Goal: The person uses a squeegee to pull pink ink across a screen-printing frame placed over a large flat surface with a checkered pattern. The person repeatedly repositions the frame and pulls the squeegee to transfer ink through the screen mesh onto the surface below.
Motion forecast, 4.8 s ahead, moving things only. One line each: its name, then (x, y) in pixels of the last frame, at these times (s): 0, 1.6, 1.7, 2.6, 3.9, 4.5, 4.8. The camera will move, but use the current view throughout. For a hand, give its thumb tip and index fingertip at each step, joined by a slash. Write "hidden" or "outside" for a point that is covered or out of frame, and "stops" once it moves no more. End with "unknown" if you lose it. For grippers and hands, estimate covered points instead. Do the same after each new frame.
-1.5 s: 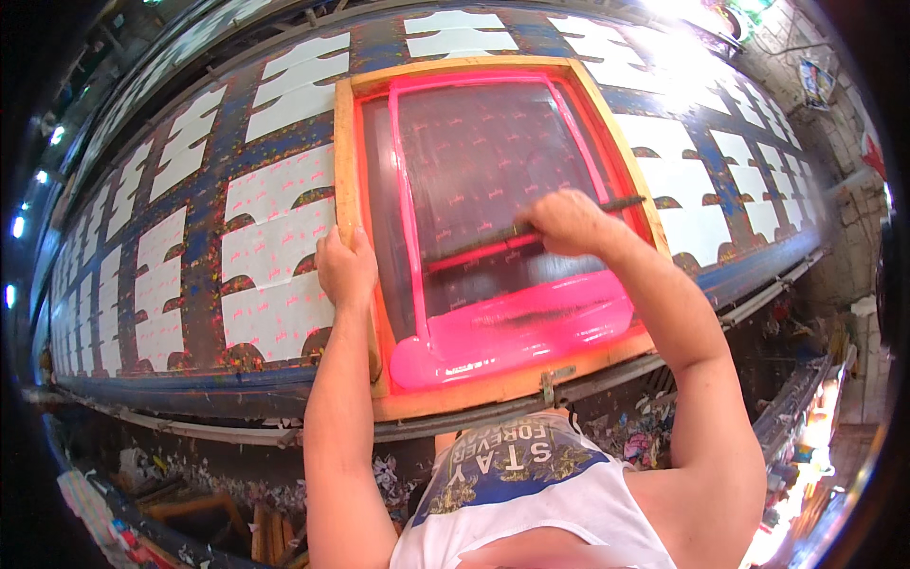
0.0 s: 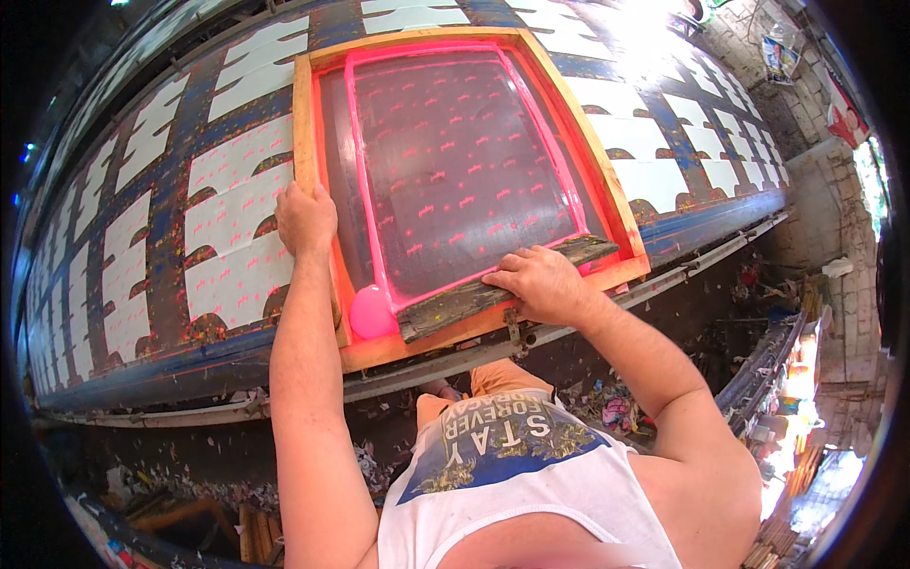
wooden screen-printing frame: (455, 178) (450, 175) (450, 175) (461, 162) (530, 133) (608, 133) (610, 132)
dark paint-stained squeegee: (508, 287) (492, 243) (493, 252) (502, 298) (591, 266) (659, 253) (662, 251)
left hand: (318, 186)/(299, 190) (313, 189)/(287, 198) (313, 189)/(288, 197) (292, 195)/(269, 216) (363, 176)/(351, 176) (504, 157)/(482, 158) (523, 153)/(501, 154)
right hand: (516, 298)/(490, 280) (494, 241)/(476, 231) (498, 254)/(478, 244) (589, 201)/(593, 173) (643, 149)/(637, 129) (686, 163)/(686, 146) (686, 162)/(687, 147)

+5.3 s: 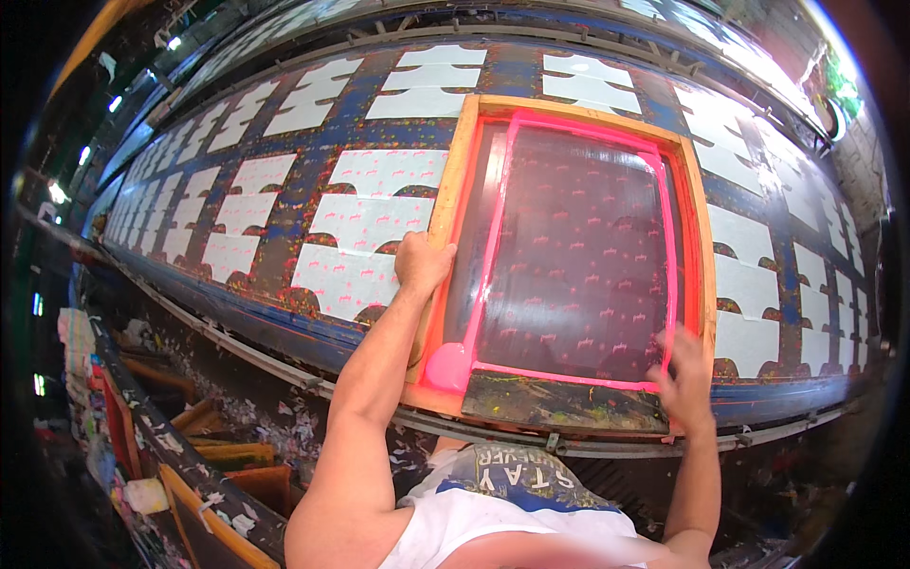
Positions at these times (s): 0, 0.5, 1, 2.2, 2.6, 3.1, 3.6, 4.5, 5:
dark paint-stained squeegee: (566, 404) (579, 391) (606, 265) (590, 272) (574, 381) (596, 253) (589, 153) (567, 390) (563, 399)
left hand: (453, 250)/(436, 247) (462, 238)/(443, 232) (456, 235)/(436, 231) (447, 230)/(429, 231) (451, 228)/(432, 227) (443, 232)/(424, 232) (438, 236)/(418, 240) (446, 239)/(422, 234) (434, 239)/(416, 230)
right hand: (654, 380)/(664, 344) (598, 409)/(579, 386) (623, 267)/(614, 263) (601, 280)/(584, 264) (583, 392)/(572, 374) (605, 260)/(598, 250) (596, 155)/(589, 151) (571, 403)/(568, 384) (685, 339)/(706, 313)

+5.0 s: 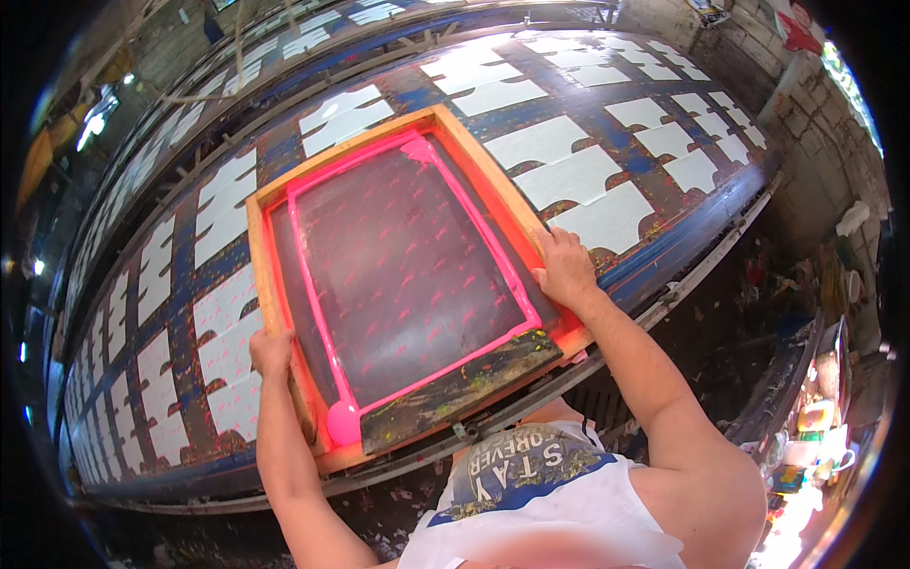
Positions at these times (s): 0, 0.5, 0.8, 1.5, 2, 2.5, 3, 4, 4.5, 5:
wooden screen-printing frame: (398, 270) (438, 231) (511, 193) (564, 178) (555, 196) (568, 198) (562, 195) (563, 201) (568, 200) (557, 199)
dark paint-stained squeegee: (462, 390) (507, 365) (591, 320) (633, 290) (628, 290) (633, 271) (565, 161) (584, 199) (626, 277) (559, 155)
left hand: (289, 333)/(275, 335) (290, 305)/(277, 307) (377, 275)/(358, 277) (451, 249)/(429, 252) (468, 246)/(449, 251) (482, 248)/(451, 244) (481, 256)/(455, 253) (475, 252)/(450, 251) (473, 247)/(445, 246) (469, 260)/(439, 265)
right hand: (535, 265)/(537, 231) (586, 225)/(576, 202) (643, 201)/(635, 179) (670, 193)/(664, 174) (673, 277)/(659, 265) (657, 265)/(640, 261) (578, 157)/(559, 158) (597, 195)/(585, 194) (649, 269)/(634, 265) (568, 155)/(555, 155)

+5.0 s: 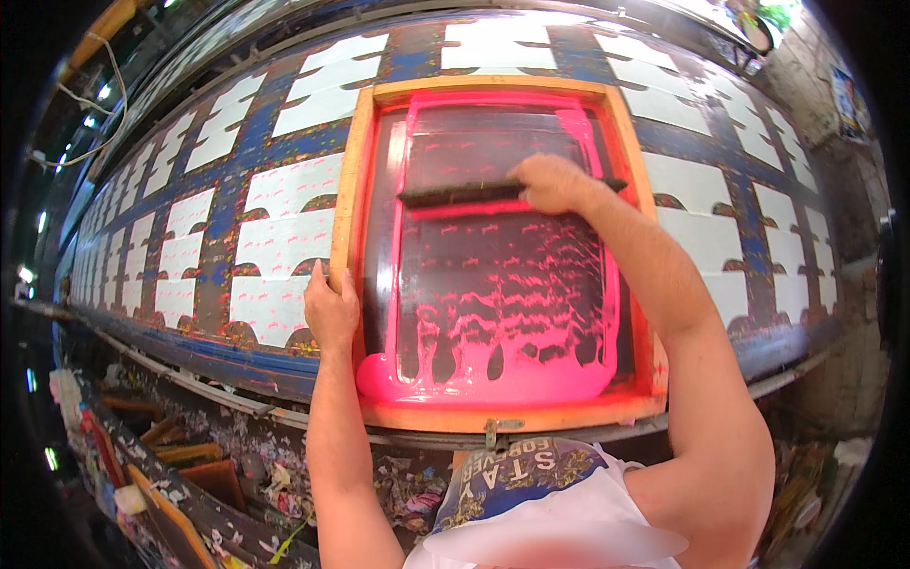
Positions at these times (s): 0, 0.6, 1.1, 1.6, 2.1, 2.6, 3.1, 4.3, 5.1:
wooden screen-printing frame: (498, 242) (494, 241) (501, 247) (499, 241) (512, 236) (625, 219) (690, 231) (689, 250) (680, 255)
dark paint-stained squeegee: (512, 192) (503, 166) (511, 335) (505, 399) (501, 379) (618, 373) (687, 378) (710, 364) (684, 168)
left hand: (344, 271)/(319, 262) (342, 275)/(325, 280) (353, 274)/(332, 270) (347, 275)/(339, 262) (327, 260)/(321, 251) (437, 254)/(430, 236) (555, 280)/(545, 266) (591, 270)/(568, 257) (594, 270)/(566, 260)
right hand: (530, 196)/(517, 189) (519, 166)/(507, 161) (526, 341)/(514, 328) (535, 389)/(540, 365) (652, 306)/(660, 281) (731, 298)/(735, 278) (759, 313)/(765, 296) (724, 372)/(714, 360) (698, 170)/(680, 158)

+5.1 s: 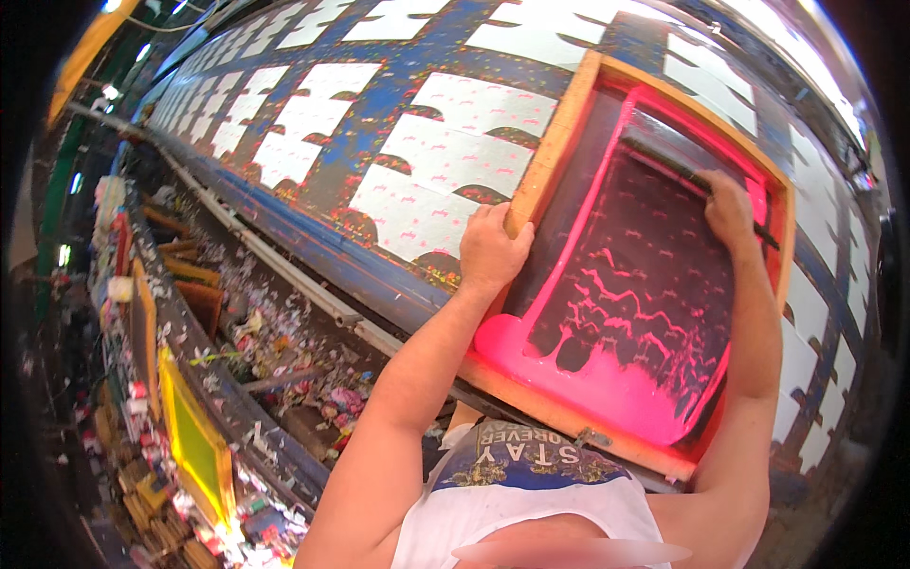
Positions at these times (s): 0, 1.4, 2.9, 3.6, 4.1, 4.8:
wooden screen-printing frame: (640, 263) (654, 276) (652, 264) (656, 272) (643, 249) (661, 270)
dark paint-stained squeegee: (700, 185) (611, 390) (689, 228) (611, 395) (612, 421) (589, 408)
left hand: (527, 226)/(506, 205) (529, 214)/(510, 199) (513, 219)/(496, 202) (525, 210)/(503, 186) (503, 195)/(474, 199) (502, 222)/(478, 208)
right hand: (715, 194)/(699, 173) (613, 400)/(611, 380) (692, 236)/(687, 224) (594, 403)/(608, 390) (649, 431)/(662, 414) (731, 370)/(757, 349)

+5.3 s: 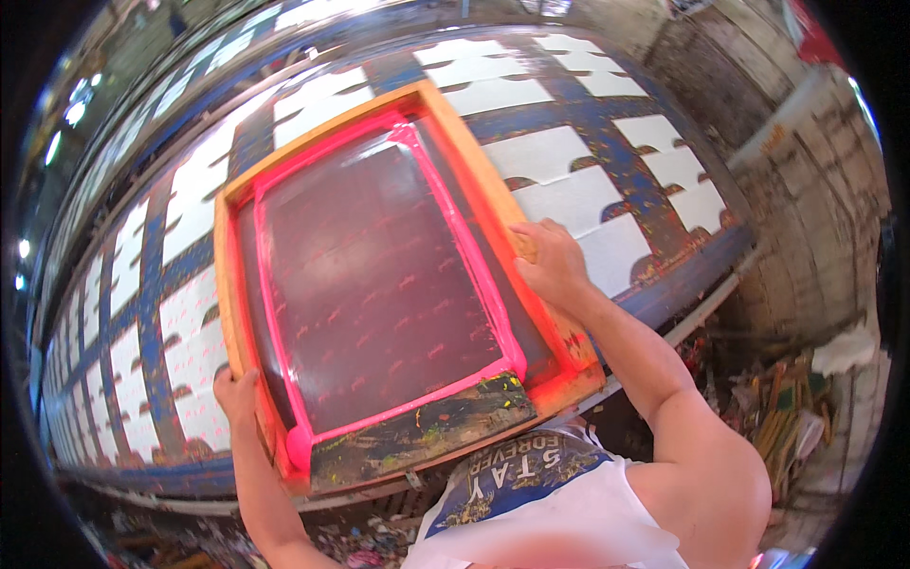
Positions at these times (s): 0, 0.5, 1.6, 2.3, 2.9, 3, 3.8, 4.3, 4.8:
wooden screen-printing frame: (377, 284) (470, 238) (565, 208) (558, 229) (555, 231) (557, 230) (540, 218) (549, 226) (560, 228)
dark paint-stained squeegee: (424, 434) (530, 382) (619, 336) (622, 313) (597, 244) (579, 208) (495, 107) (544, 179) (619, 306)
left hand: (253, 371)/(246, 372) (317, 337)/(307, 335) (431, 302)/(410, 300) (447, 271)/(425, 277) (448, 274)/(426, 280) (446, 277)/(424, 283) (445, 292)/(422, 294) (443, 282)/(420, 287) (447, 271)/(424, 276)
right hand: (525, 258)/(518, 227) (606, 218)/(600, 194) (664, 232)/(664, 206) (633, 318)/(615, 308) (609, 246)/(591, 241) (589, 209)/(570, 205) (500, 106)/(485, 101) (551, 176)/(536, 175) (624, 310)/(610, 302)

